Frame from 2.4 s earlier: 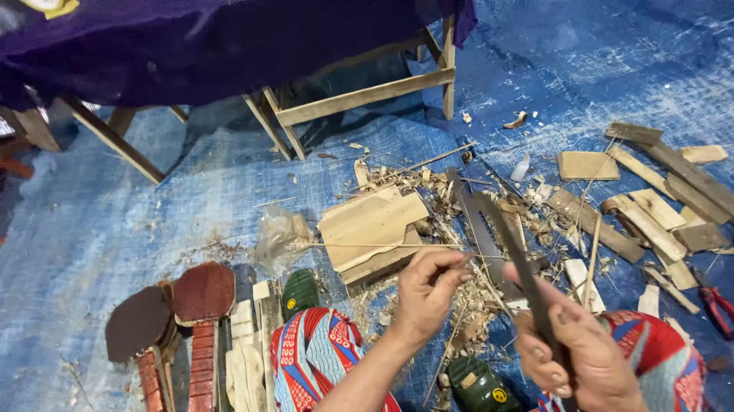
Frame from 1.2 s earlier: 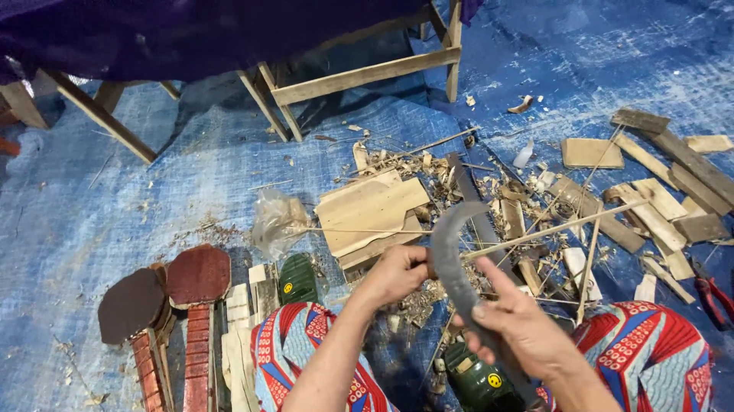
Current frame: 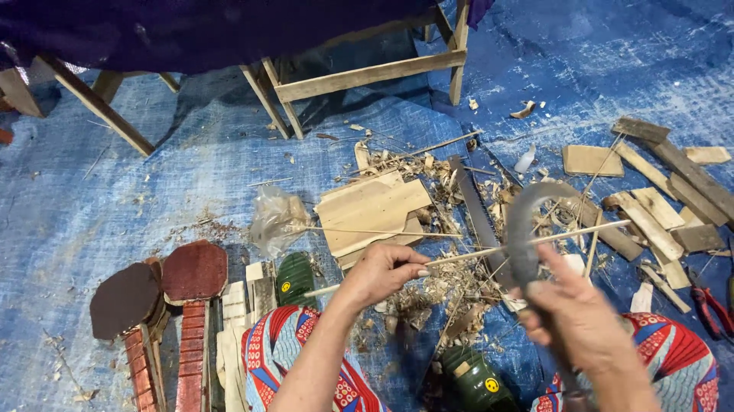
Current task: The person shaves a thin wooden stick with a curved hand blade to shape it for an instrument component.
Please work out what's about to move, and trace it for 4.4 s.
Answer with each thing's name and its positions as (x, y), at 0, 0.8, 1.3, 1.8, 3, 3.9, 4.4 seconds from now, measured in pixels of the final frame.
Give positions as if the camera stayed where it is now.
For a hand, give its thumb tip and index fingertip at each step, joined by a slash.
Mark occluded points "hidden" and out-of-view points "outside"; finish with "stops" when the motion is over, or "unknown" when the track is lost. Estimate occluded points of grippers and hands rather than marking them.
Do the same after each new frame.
curved hand blade (billhook): (532, 286) (615, 280) (471, 297) (466, 295) (574, 284) (513, 292) (486, 303)
thin wooden stick: (468, 256) (387, 257) (491, 252) (479, 258) (434, 265) (456, 261) (457, 258)
left hand: (425, 270)/(431, 264) (359, 269)/(366, 267) (438, 267)/(443, 274) (437, 270)/(440, 269) (398, 273)/(403, 267) (411, 269)/(419, 263) (424, 270)/(432, 265)
right hand: (531, 289)/(539, 240) (611, 281)/(621, 228) (477, 309)/(482, 256) (471, 309)/(471, 261) (576, 289)/(579, 245) (522, 298)/(524, 255) (493, 323)/(492, 270)

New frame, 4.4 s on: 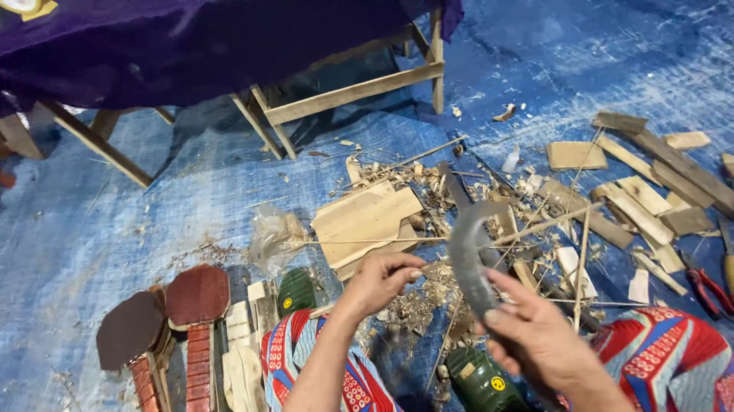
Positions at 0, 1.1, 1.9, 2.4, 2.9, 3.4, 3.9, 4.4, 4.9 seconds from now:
curved hand blade (billhook): (482, 300) (474, 311) (447, 321) (541, 273) (452, 299) (460, 294) (584, 262) (472, 290) (448, 298)
thin wooden stick: (450, 259) (498, 264) (471, 267) (423, 246) (515, 229) (511, 236) (463, 255) (503, 236) (499, 236)
left hand: (419, 273)/(427, 268) (429, 289)/(440, 283) (391, 294)/(403, 291) (377, 269)/(385, 271) (436, 272)/(435, 282) (435, 270)/(437, 277) (389, 282)/(405, 281) (425, 272)/(440, 271) (414, 276)/(416, 285)
right hand: (489, 319)/(485, 268) (481, 328)/(481, 270) (455, 335)/(450, 280) (549, 286)/(545, 226) (465, 316)/(464, 266) (473, 326)/(472, 266) (584, 276)/(583, 226) (482, 305)/(481, 254) (460, 318)/(456, 267)

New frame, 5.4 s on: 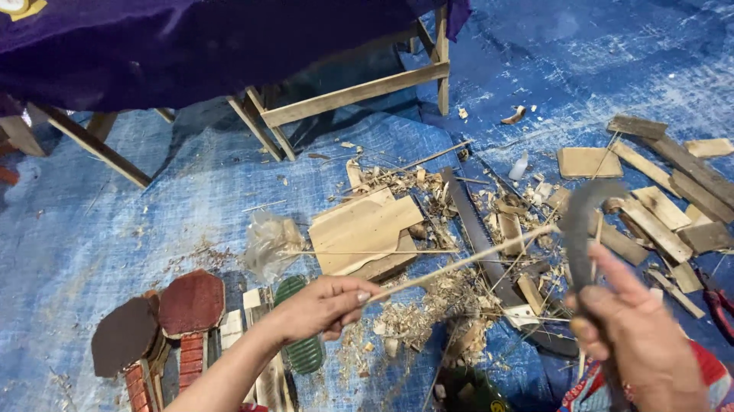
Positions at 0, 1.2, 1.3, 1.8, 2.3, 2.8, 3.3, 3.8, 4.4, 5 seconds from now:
curved hand blade (billhook): (585, 291) (516, 315) (499, 317) (551, 306) (469, 335) (555, 306) (579, 313) (451, 340) (447, 343) (445, 348)
thin wooden stick: (450, 269) (489, 291) (510, 281) (482, 285) (518, 284) (482, 284) (464, 292) (507, 272) (513, 293) (504, 301)
left hand: (362, 299)/(384, 299) (409, 313)/(424, 318) (418, 312)/(435, 309) (402, 312)/(421, 309) (429, 312)/(444, 313) (393, 309)/(409, 308) (377, 310)/(394, 309) (429, 309)/(427, 327) (428, 318)/(417, 335) (422, 321)/(413, 336)
right hand: (588, 298)/(588, 244) (520, 331)/(511, 284) (501, 336)/(501, 272) (551, 311)/(552, 263) (482, 359)/(475, 299) (558, 316)/(555, 265) (579, 314)/(581, 262) (461, 368)/(465, 296) (456, 370)/(454, 308) (455, 377)/(450, 314)

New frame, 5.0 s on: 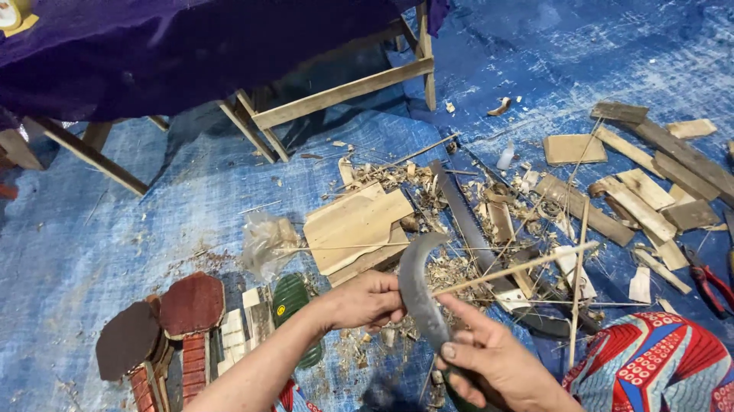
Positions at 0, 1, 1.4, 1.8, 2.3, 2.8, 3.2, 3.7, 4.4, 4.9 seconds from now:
curved hand blade (billhook): (434, 327) (497, 303) (595, 276) (436, 326) (556, 283) (555, 283) (444, 326) (447, 321) (459, 319) (528, 284)
thin wooden stick: (487, 278) (471, 273) (447, 274) (479, 266) (461, 277) (425, 253) (482, 253) (482, 264) (463, 254) (472, 266)
left hand: (410, 303)/(402, 317) (387, 296)/(409, 295) (359, 298)/(379, 297) (411, 297)/(415, 310) (374, 302)/(399, 297) (355, 283)/(376, 279) (418, 293)/(417, 304) (414, 296)/(426, 301) (390, 292)/(413, 286) (394, 295)/(417, 291)
right hand: (444, 352)/(438, 295) (496, 312)/(489, 268) (595, 278)/(597, 234) (445, 348)/(447, 284) (561, 293)/(559, 247) (558, 295)/(551, 246) (453, 350)/(458, 277) (453, 351)/(450, 284) (463, 341)/(469, 276) (527, 295)/(529, 240)

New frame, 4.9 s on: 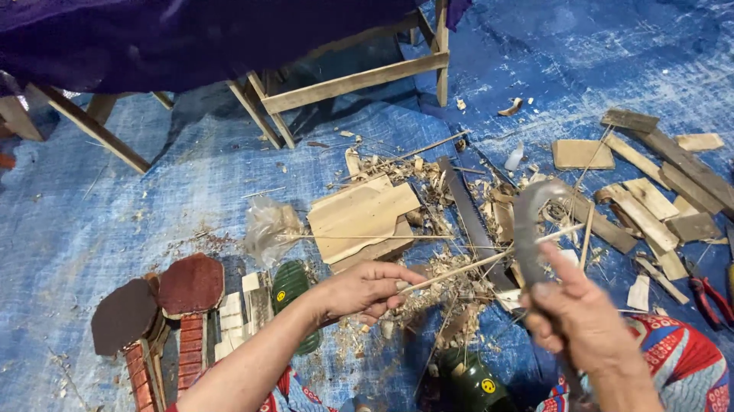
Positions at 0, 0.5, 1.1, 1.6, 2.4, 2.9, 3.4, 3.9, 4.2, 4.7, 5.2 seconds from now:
curved hand blade (billhook): (537, 284) (565, 284) (519, 289) (524, 270) (512, 295) (492, 281) (490, 254) (457, 235) (425, 240) (565, 190) (435, 231)
thin wooden stick: (482, 263) (459, 273) (468, 268) (387, 248) (309, 229) (381, 194) (374, 180) (394, 188) (426, 188) (377, 206) (433, 184)
left hand: (402, 287)/(425, 284) (380, 289)/(403, 286) (397, 283)/(418, 284) (376, 251)/(389, 247) (302, 237)/(311, 227) (373, 200)/(381, 188) (361, 189)/(371, 182) (382, 194)/(391, 185) (392, 204)/(405, 208) (358, 209)/(373, 210) (398, 195)/(410, 203)
right hand: (535, 294)/(540, 241) (563, 288)/(566, 232) (514, 305)/(514, 255) (531, 285)/(512, 255) (501, 272)/(493, 265) (490, 274)/(484, 278) (505, 266)/(492, 266) (460, 242)/(450, 240) (432, 242)/(433, 210) (568, 187)/(567, 145) (437, 230)/(439, 194)

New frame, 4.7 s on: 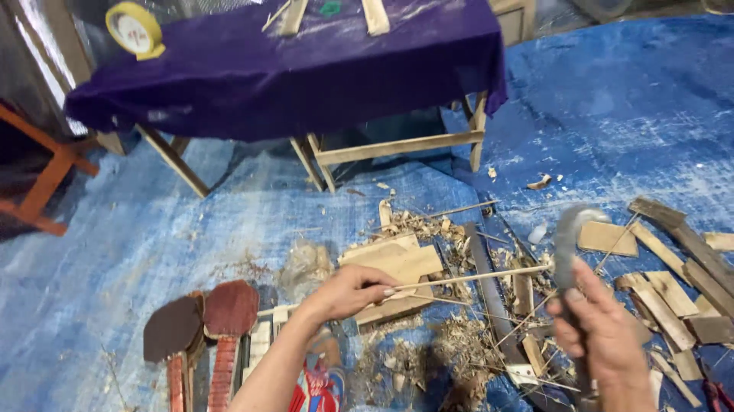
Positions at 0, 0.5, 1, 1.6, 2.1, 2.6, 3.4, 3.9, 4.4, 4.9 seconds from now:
curved hand blade (billhook): (569, 300) (451, 319) (463, 315) (515, 308) (572, 311) (461, 325) (543, 313) (617, 318) (458, 328) (571, 315)
thin wooden stick: (404, 288) (453, 280) (440, 285) (435, 281) (406, 284) (467, 289) (430, 292) (359, 271) (467, 294) (382, 266)
left hand: (387, 290)/(399, 291) (422, 286)/(432, 293) (429, 288)/(436, 284) (420, 284)/(432, 280) (395, 286)/(404, 285) (441, 297)/(440, 305) (404, 299)/(418, 294) (352, 270)/(365, 268) (440, 306)/(441, 314) (375, 272)/(386, 276)
right hand: (571, 300)/(574, 258) (452, 322)/(457, 283) (467, 325)/(468, 286) (517, 314)/(523, 278) (573, 312)/(575, 274) (467, 333)/(471, 294) (546, 318)/(548, 283) (615, 312)/(626, 276) (464, 336)/(470, 297) (569, 316)/(576, 275)

